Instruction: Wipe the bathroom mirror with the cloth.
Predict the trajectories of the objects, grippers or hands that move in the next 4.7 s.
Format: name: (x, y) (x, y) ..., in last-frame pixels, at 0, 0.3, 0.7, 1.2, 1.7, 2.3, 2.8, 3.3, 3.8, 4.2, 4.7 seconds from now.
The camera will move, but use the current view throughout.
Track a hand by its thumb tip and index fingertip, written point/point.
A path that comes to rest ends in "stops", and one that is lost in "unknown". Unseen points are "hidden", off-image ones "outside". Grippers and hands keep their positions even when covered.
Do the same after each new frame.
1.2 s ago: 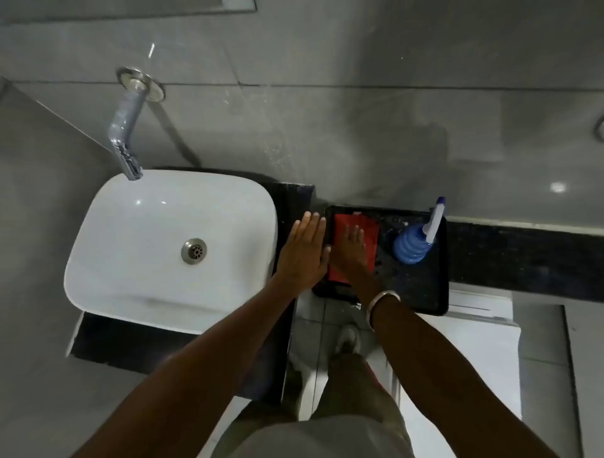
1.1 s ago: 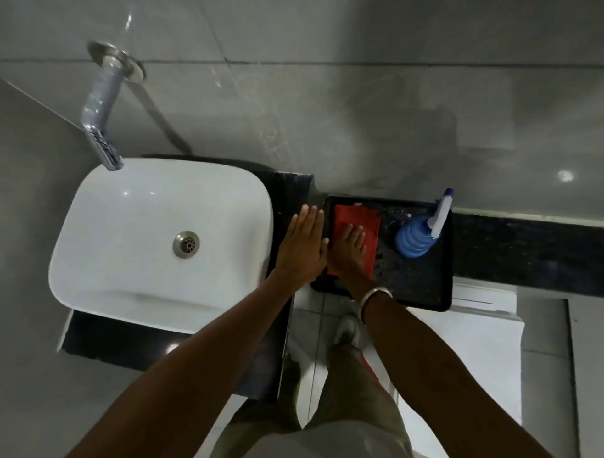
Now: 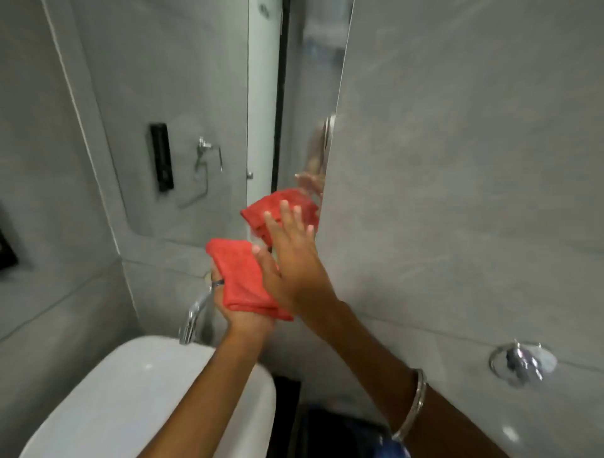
red cloth: (245, 278) (205, 81) outside outside outside (311, 152) (297, 246) outside outside outside (157, 92)
left hand: (213, 263)/(237, 249) (189, 66)/(167, 62) outside (356, 8)/outside outside (340, 159)/(331, 117) (318, 249)/(316, 218) outside outside outside (170, 97)/(144, 57)
right hand: (258, 243)/(268, 209) (361, 54)/(390, 5) (385, 15)/outside (387, 23)/outside (388, 20)/outside (381, 52)/(415, 3) (366, 127)/(392, 85) (370, 9)/outside (354, 31)/outside (352, 36)/outside (357, 46)/outside

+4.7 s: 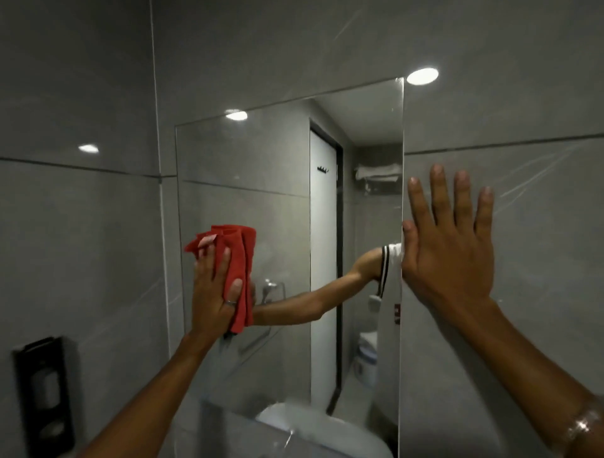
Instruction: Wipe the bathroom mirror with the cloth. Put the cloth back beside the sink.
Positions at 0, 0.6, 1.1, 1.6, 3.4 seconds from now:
red cloth: (226, 274) (206, 364) (338, 383) (332, 145) outside
left hand: (237, 274)/(221, 244) (212, 363)/(191, 354) (359, 399)/(348, 354) (368, 147)/(338, 102) outside
right hand: (412, 222)/(430, 175) (407, 301)/(420, 261) (407, 300)/(422, 259) (460, 219)/(466, 183) outside

